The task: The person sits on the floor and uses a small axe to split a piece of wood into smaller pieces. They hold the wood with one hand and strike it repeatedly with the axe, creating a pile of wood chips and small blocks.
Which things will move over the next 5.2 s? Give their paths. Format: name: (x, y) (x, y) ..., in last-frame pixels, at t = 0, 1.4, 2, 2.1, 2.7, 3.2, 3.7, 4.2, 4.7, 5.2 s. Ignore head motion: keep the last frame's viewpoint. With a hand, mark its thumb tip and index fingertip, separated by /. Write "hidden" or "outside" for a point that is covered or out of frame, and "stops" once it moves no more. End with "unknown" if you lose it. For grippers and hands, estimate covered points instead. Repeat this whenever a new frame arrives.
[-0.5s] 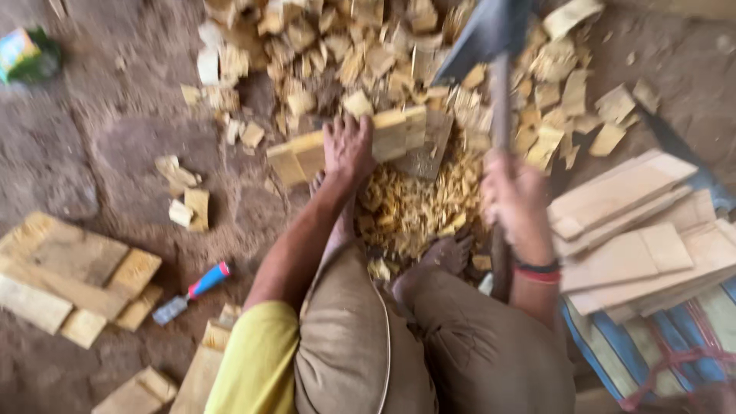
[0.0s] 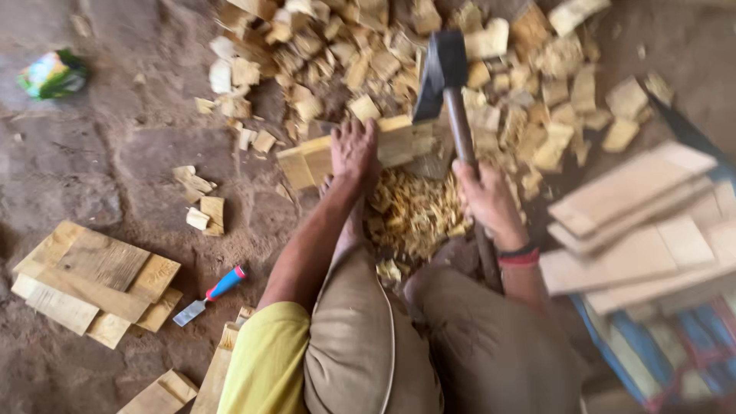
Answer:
small axe with wooden handle: (457, 117) (496, 123) (477, 140) (515, 130) (462, 133) (441, 156) (553, 136) (555, 137) (471, 141) (462, 141)
left hand: (369, 157)/(368, 117) (368, 159)/(370, 117) (358, 164)/(366, 121) (361, 159)/(366, 120) (359, 166)/(364, 125) (356, 167)/(362, 124) (358, 165)/(364, 129) (362, 168)/(368, 125) (360, 163)/(370, 120) (354, 169)/(362, 129)
right hand: (454, 164)/(455, 178) (493, 173)/(485, 182) (469, 188)/(464, 200) (503, 180)/(497, 192) (460, 186)/(459, 201) (441, 194)/(445, 214) (535, 162)/(524, 175) (540, 164)/(528, 179) (466, 189)/(460, 199) (460, 181)/(454, 201)

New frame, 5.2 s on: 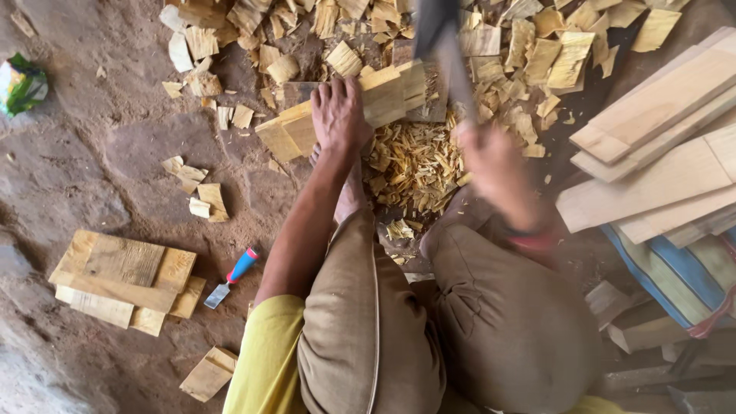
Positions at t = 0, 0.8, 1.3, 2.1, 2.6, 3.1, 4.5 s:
small axe with wooden handle: (454, 71) (433, 109) (433, 75) (421, 52) (413, 36) (419, 36) hidden
notched yellowish wooden board: (342, 112) (335, 113) (334, 107) (323, 99) (317, 94) (324, 95) (319, 99)
left hand: (347, 125)/(347, 79) (351, 116)/(350, 76) (347, 129)/(329, 78) unknown
right hand: (458, 119)/(455, 143) (441, 150)/(448, 174) (447, 127)/(450, 150) unknown

